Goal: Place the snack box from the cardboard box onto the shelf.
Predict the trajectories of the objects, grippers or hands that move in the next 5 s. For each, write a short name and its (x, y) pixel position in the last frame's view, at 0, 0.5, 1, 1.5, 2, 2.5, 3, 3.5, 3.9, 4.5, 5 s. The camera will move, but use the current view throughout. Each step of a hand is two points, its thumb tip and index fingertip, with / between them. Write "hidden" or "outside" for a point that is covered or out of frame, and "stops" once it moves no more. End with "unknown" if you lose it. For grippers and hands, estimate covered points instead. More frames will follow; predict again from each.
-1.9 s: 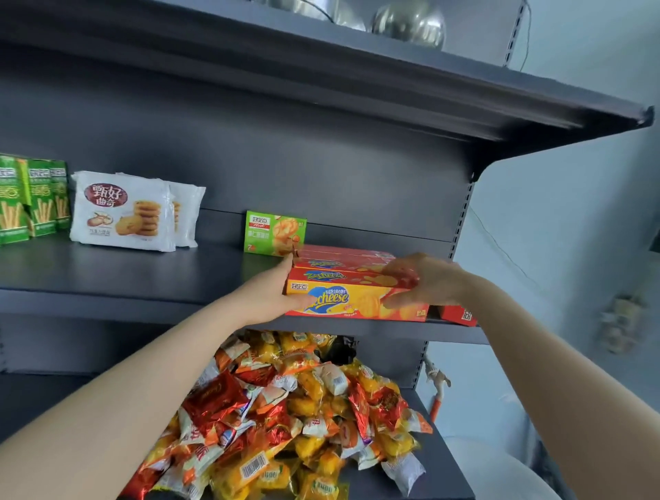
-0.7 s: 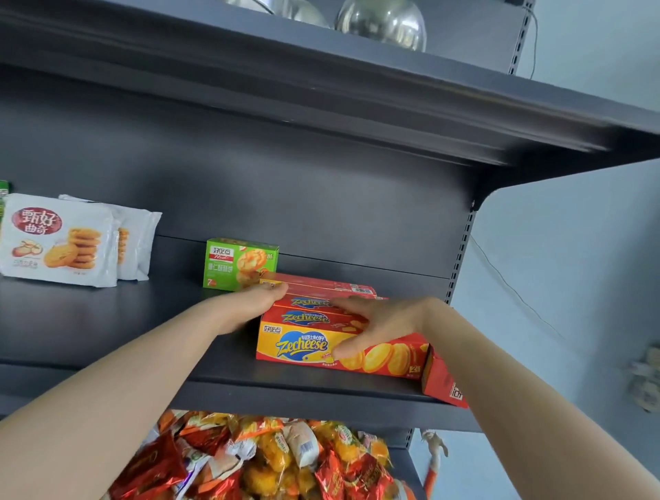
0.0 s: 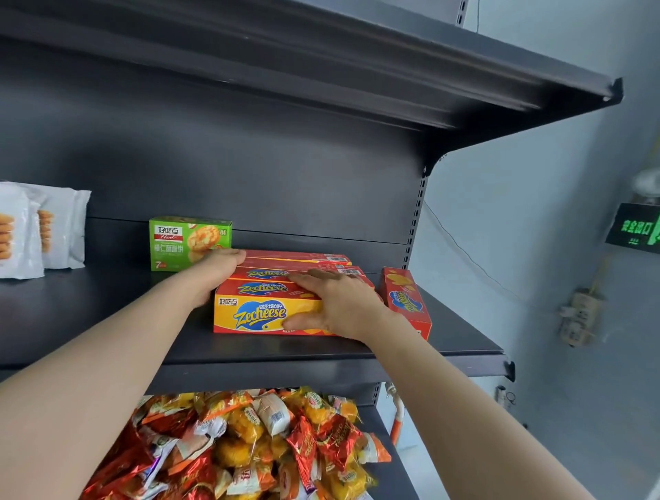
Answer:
red and yellow Zecheese biscuit box: (291, 311) (290, 325) (290, 325) (290, 325) (290, 325) (290, 325) (290, 325) (290, 325) (290, 325) hidden hidden
red and yellow Zecheese biscuit box: (405, 302) (409, 331) (376, 286) (264, 267) (256, 251) (284, 291) (285, 364) (307, 325) (322, 319) (304, 323) hidden
left hand: (245, 252)/(246, 256) (312, 278)/(310, 263) (367, 332)/(377, 237) (230, 219)/(227, 227) (207, 218)/(213, 220) (219, 248)/(229, 243) (232, 321)/(232, 311) (259, 318)/(242, 279) (272, 318)/(246, 270) (165, 259)/(159, 234) unknown
right hand: (285, 319)/(290, 270) (379, 289)/(387, 297) (407, 233)/(403, 241) (387, 256)/(371, 244) (367, 251)/(370, 231) (374, 267)/(382, 247) (373, 329)/(377, 310) (369, 287)/(376, 288) (383, 268)/(392, 272) (229, 243)/(231, 229) outside

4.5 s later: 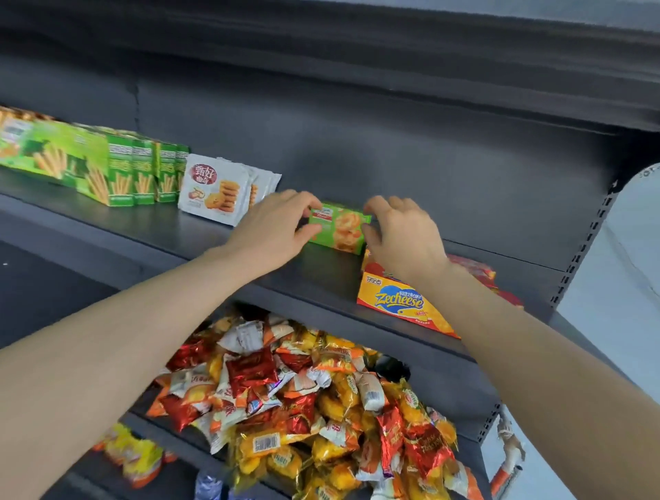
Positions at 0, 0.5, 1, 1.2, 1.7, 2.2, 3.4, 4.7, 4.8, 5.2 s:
left hand: (319, 223)/(320, 205) outside unknown
right hand: (366, 222)/(370, 211) (16, 254)/(20, 234) outside unknown

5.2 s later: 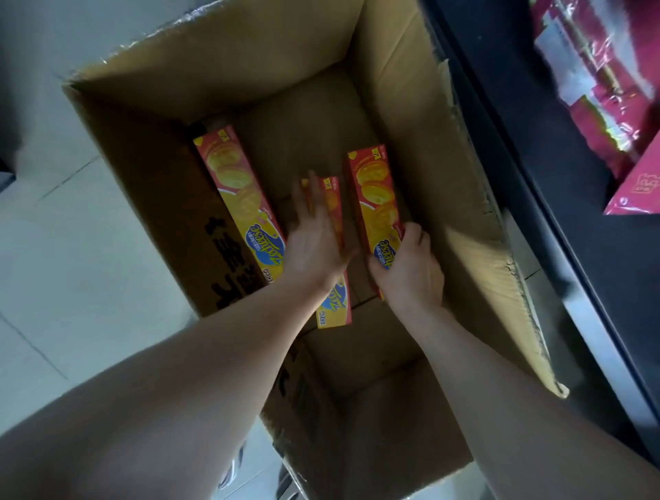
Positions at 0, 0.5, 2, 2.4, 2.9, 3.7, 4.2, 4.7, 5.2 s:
red and yellow Zecheese biscuit box: (329, 253) (328, 272) (247, 415) outside hidden hidden hidden hidden hidden
red and yellow Zecheese biscuit box: (378, 216) (388, 286) (344, 415) (371, 431) hidden hidden hidden hidden hidden
left hand: (357, 245)/(315, 172) (328, 227)/(290, 184) (239, 387)/(221, 324) outside/(179, 404) unknown
right hand: (371, 255)/(407, 224) (406, 298)/(399, 296) (319, 426)/(348, 426) outside/(368, 477) unknown

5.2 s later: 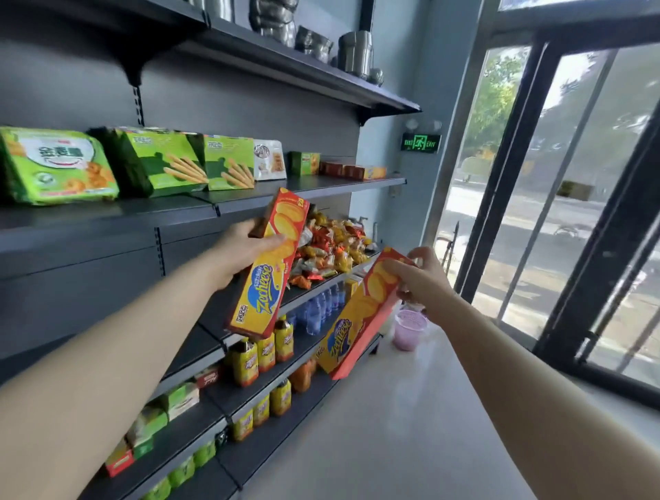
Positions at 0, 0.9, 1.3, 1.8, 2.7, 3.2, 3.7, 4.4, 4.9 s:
red and yellow Zecheese biscuit box: (269, 263) (367, 166) (358, 159) (363, 153) (384, 150) (386, 157) (388, 158) hidden hidden
red and yellow Zecheese biscuit box: (363, 313) (412, 171) (377, 151) (379, 154) (379, 154) (379, 154) (379, 154) hidden hidden
left hand: (288, 236)/(277, 227) (365, 153)/(362, 158) (347, 150)/(347, 153) (350, 145)/(346, 147) (363, 154)/(357, 144) (360, 154)/(359, 149) (357, 165)/(353, 160) (388, 311)/(376, 306) unknown
right hand: (382, 264)/(403, 259) (432, 169)/(432, 176) (390, 147)/(392, 146) (368, 154)/(363, 144) (381, 149)/(376, 148) (374, 153)/(369, 144) (359, 160)/(352, 152) (346, 278)/(334, 277) outside

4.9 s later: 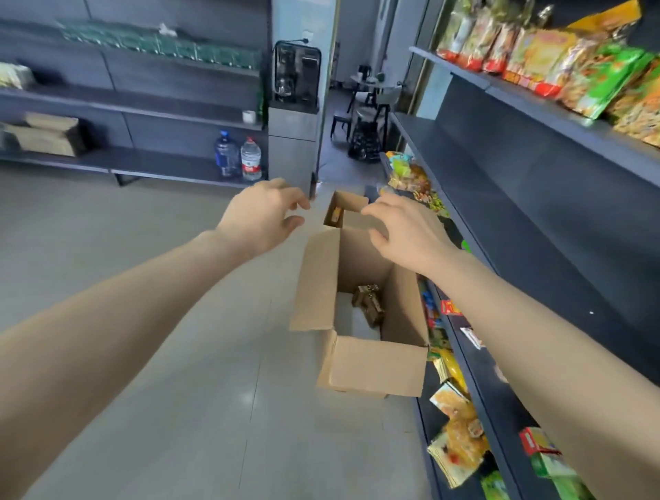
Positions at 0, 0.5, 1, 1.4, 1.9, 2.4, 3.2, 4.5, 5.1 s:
red and yellow Zecheese biscuit box: (336, 214) (336, 214) (336, 214) (336, 214) (336, 214) (336, 214) (339, 217) (366, 152) (382, 132)
left hand: (297, 218)/(303, 205) (281, 141)/(283, 133) (310, 124)/(314, 122) (320, 124)/(323, 123) (322, 148)/(327, 147) (331, 184)/(335, 183) (336, 193)/(340, 190) (355, 144)/(358, 150) (380, 115)/(387, 119)
right hand: (373, 228)/(365, 209) (323, 157)/(320, 150) (331, 138)/(330, 136) (337, 132)/(337, 131) (341, 156)/(343, 156) (340, 191)/(342, 193) (336, 212)/(346, 211) (371, 144)/(380, 153) (382, 133)/(384, 136)

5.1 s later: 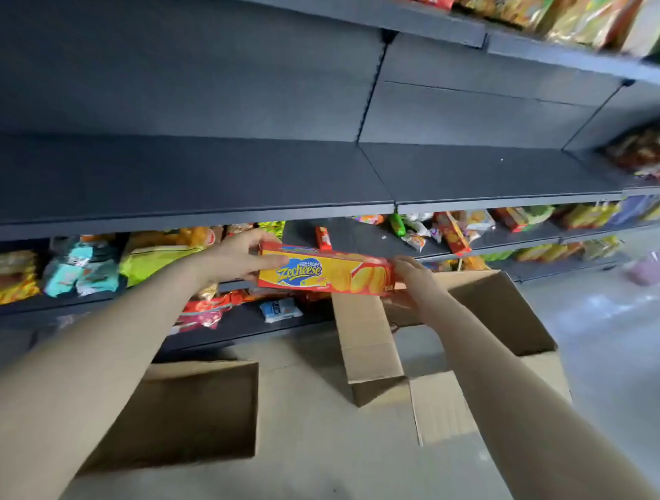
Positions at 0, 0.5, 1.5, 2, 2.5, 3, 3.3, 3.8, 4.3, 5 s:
red and yellow Zecheese biscuit box: (326, 271) (449, 290) (408, 310) (405, 351) (394, 366) (399, 362) (412, 346) (491, 278) outside outside
brown and gold chocolate stick box: (386, 333) (386, 333) (386, 333) (386, 333) (383, 334) (409, 333) (437, 322) (553, 277) outside outside
left hand: (286, 262)/(285, 246) (449, 293)/(434, 276) (404, 331)/(400, 312) (409, 359)/(398, 342) (398, 364)/(383, 351) (404, 360)/(389, 355) (413, 339)/(401, 346) (493, 279)/(486, 280) outside outside
right hand: (392, 264)/(386, 262) (511, 278)/(499, 274) (423, 339)/(414, 329) (431, 329)/(419, 319) (402, 337)/(387, 324) (418, 332)/(420, 328) (448, 313)/(449, 318) (586, 264)/(570, 272) outside outside

